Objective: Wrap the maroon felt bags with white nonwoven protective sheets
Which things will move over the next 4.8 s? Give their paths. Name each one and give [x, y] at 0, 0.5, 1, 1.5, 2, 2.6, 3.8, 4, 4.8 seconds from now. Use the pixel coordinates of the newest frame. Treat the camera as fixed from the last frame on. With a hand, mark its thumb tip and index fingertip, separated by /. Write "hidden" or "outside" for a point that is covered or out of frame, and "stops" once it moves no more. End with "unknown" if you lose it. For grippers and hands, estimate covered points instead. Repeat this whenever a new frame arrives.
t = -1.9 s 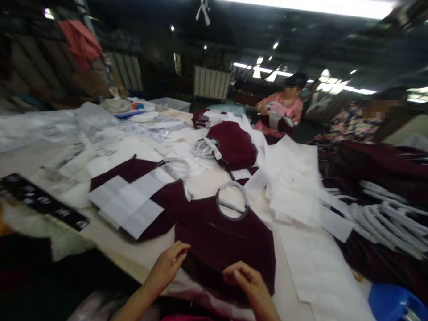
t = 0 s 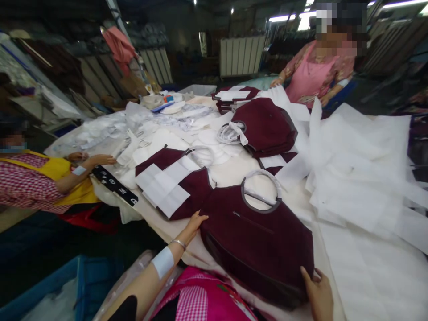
maroon felt bag with ring handles: [254, 241] [256, 240] [255, 237] [259, 239] [257, 235] [255, 229] [257, 228] [257, 229] [252, 227]
left hand: [210, 217]/[208, 211] [208, 212]/[206, 209] [218, 253]/[220, 238] [223, 241]/[215, 236] [225, 225]/[223, 223] [235, 254]/[244, 240] [286, 284]/[286, 268] [286, 285]/[290, 277] [278, 278]/[285, 280]
right hand: [303, 265]/[314, 268] [306, 268]/[314, 268] [284, 302]/[283, 280] [276, 286]/[284, 287] [275, 264]/[285, 271] [253, 264]/[248, 244] [316, 292]/[312, 286] [312, 283]/[309, 282] [295, 273]/[304, 274]

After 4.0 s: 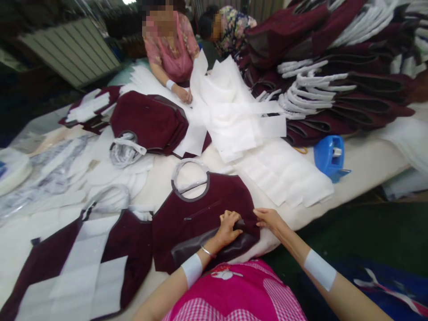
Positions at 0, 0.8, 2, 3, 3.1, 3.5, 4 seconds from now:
left hand: [244, 231]/[243, 223] [239, 232]/[242, 228] [242, 222]/[241, 219] [239, 219]/[238, 216] [236, 221]/[235, 215] [196, 242]/[189, 241] [193, 242]/[186, 243]
right hand: [253, 212]/[253, 212] [245, 215]/[248, 209] [252, 214]/[246, 206] [238, 212]/[234, 207] [237, 214]/[234, 210] [236, 214]/[237, 213] [219, 227]/[209, 223]

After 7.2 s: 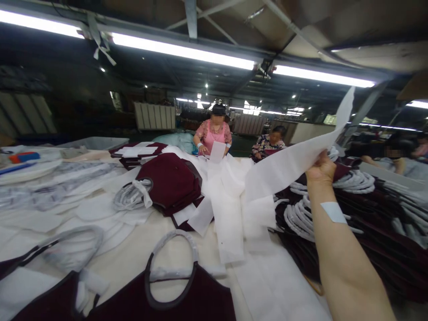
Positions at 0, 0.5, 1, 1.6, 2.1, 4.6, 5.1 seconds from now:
maroon felt bag with ring handles: [171, 308] [171, 308] [171, 308] [171, 308] outside outside outside

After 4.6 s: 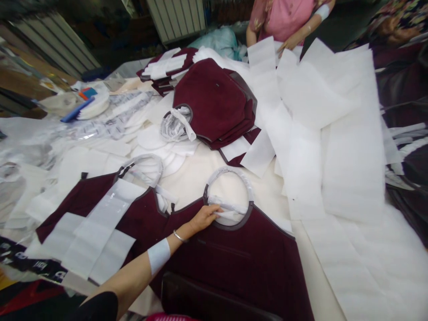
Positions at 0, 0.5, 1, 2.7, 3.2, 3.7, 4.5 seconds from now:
maroon felt bag with ring handles: [234, 263] [225, 264] [227, 268] hidden [232, 268] [234, 252] [227, 259]
long white nonwoven strip: hidden hidden [222, 186] outside [227, 197] [224, 257] outside
left hand: [219, 216]/[221, 217] [217, 183]/[214, 181] [229, 222]/[227, 212] unknown

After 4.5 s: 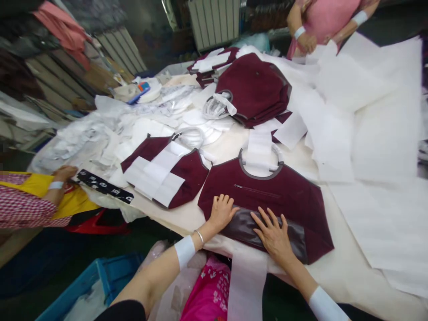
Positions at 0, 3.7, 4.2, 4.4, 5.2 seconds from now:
folded white nonwoven sheet: hidden [373, 218] [363, 224] outside [295, 188]
left hand: [239, 209]/[233, 205] [245, 228]/[257, 218] [240, 229]/[258, 218] [246, 209]/[266, 204] [271, 180]/[268, 164]
right hand: [257, 227]/[251, 214] [364, 202]/[383, 195] [360, 198]/[379, 200] outside [325, 194]/[315, 186]

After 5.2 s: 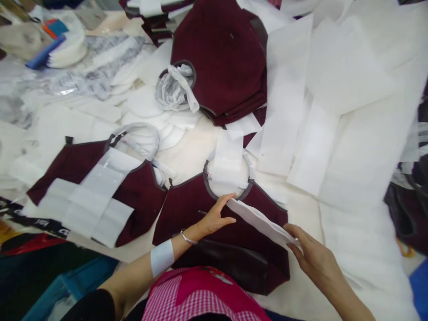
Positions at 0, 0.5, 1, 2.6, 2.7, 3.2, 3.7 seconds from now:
maroon felt bag with ring handles: [227, 239] [227, 239] [217, 222] [203, 225] [210, 224] [226, 222] [221, 224]
folded white nonwoven sheet: [263, 223] [268, 225] [288, 191] hidden hidden hidden hidden
left hand: [237, 221]/[236, 195] [241, 214]/[243, 207] [211, 158]/[211, 151] [200, 195]/[208, 195] [209, 185]/[216, 177] [209, 215]/[217, 212] [216, 212]/[220, 211]
right hand: [292, 241]/[284, 228] [293, 242]/[286, 229] [286, 202]/[279, 192] unknown

